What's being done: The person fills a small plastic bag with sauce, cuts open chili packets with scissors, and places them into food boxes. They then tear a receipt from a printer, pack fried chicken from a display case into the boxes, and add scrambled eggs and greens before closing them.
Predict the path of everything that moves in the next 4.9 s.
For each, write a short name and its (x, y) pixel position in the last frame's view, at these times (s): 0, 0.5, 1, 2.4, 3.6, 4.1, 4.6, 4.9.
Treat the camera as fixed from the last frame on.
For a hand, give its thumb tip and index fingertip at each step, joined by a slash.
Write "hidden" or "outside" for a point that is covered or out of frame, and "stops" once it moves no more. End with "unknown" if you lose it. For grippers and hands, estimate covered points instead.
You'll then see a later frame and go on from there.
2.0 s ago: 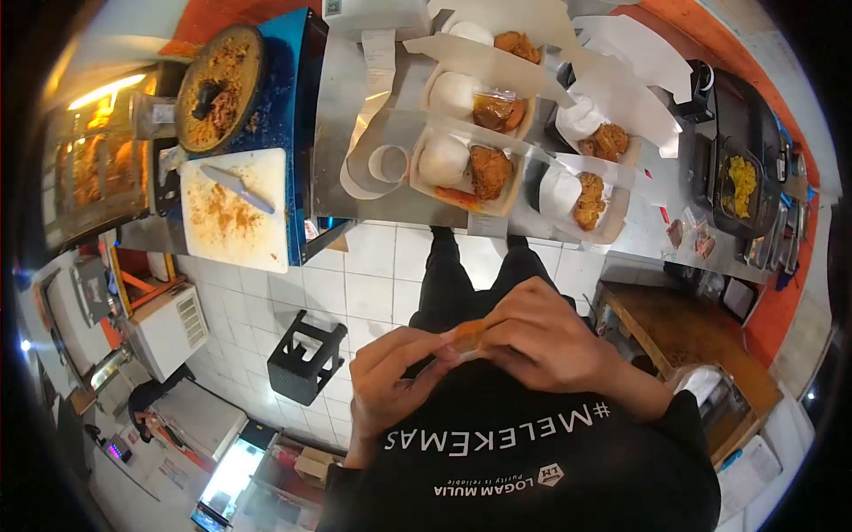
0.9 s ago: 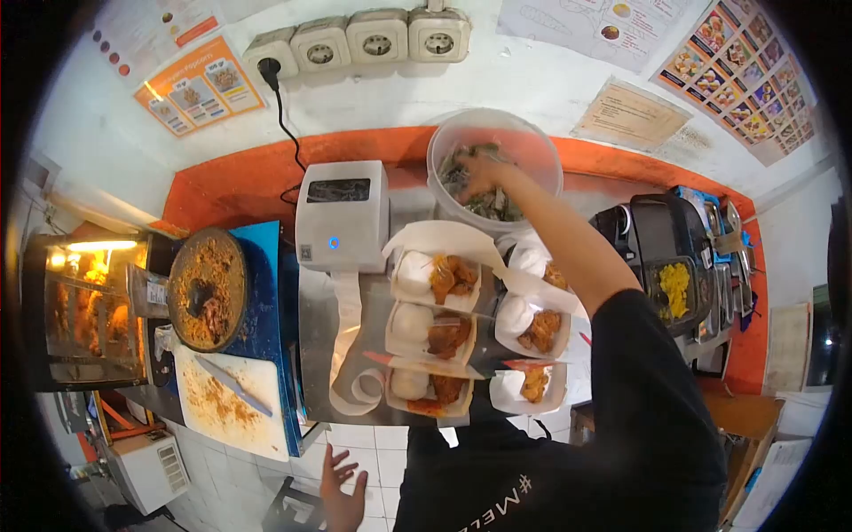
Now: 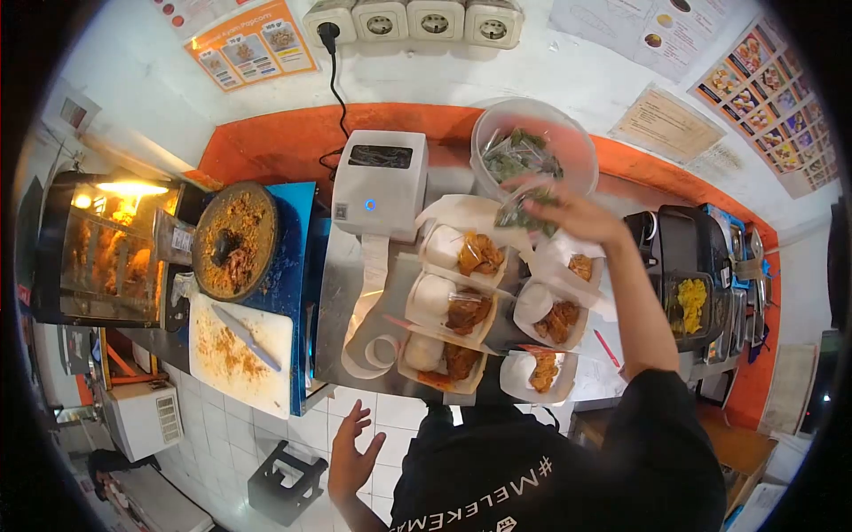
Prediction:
green chili packet: (524, 213) (525, 227) (486, 328) (450, 356) stops
black mesh food cover: (692, 270) (692, 270) (692, 270) (744, 231) (718, 219) stops
metal serving spoon: hidden hidden hidden (734, 333) (672, 322) (671, 331) (686, 324) (671, 330)
left hand: (384, 438)/(357, 401) (374, 457)/(348, 421) (377, 464)/(355, 431) (629, 420)/(628, 398) (663, 339)/(661, 328) (662, 337)/(660, 328) (664, 343)/(661, 329) (661, 346)/(656, 330)
right hand: (523, 201)/(509, 191) (509, 246)/(497, 234) (461, 356)/(454, 351) (763, 303)/(757, 296) (675, 339)/(675, 337) (684, 337)/(681, 337) (694, 336)/(693, 334) (679, 345)/(677, 341)

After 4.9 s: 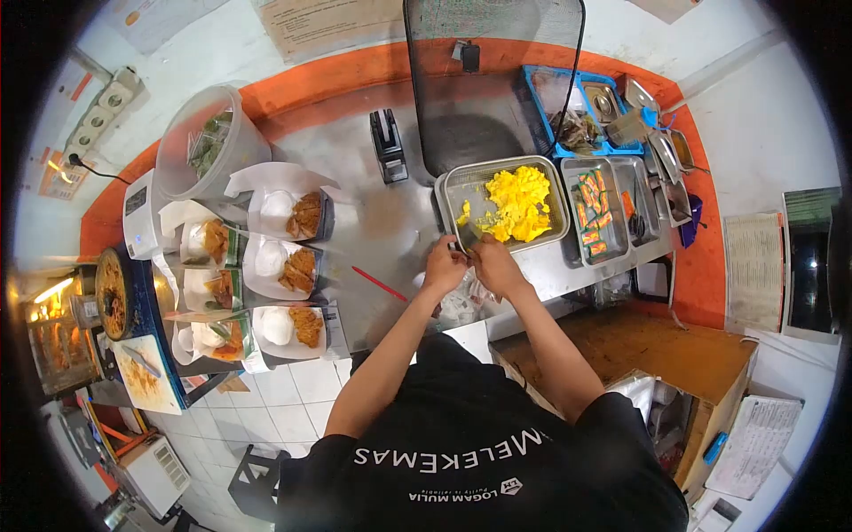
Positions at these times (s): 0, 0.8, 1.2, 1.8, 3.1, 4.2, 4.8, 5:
metal serving spoon: (470, 237) (519, 229) (292, 277) (231, 341) (220, 336) (472, 219) stops
scoop of scrambled egg: hidden (516, 227) (286, 268) hidden (228, 345) stops
red pen: (379, 285) (379, 285) (379, 285) (379, 285) (379, 285) (379, 285) (352, 366) (269, 397)
left hand: (468, 261)/(456, 242) (423, 333)/(429, 307) (281, 411)/(287, 394) (212, 406)/(214, 395) (225, 373)/(221, 359) (259, 386)/(254, 376) stops
right hand: (478, 256)/(475, 251) (539, 221)/(536, 219) (305, 286)/(304, 286) (244, 364)/(230, 350) (223, 366)/(223, 358) (341, 335)/(343, 333) (339, 366)/(340, 351) (263, 396)/(261, 386)

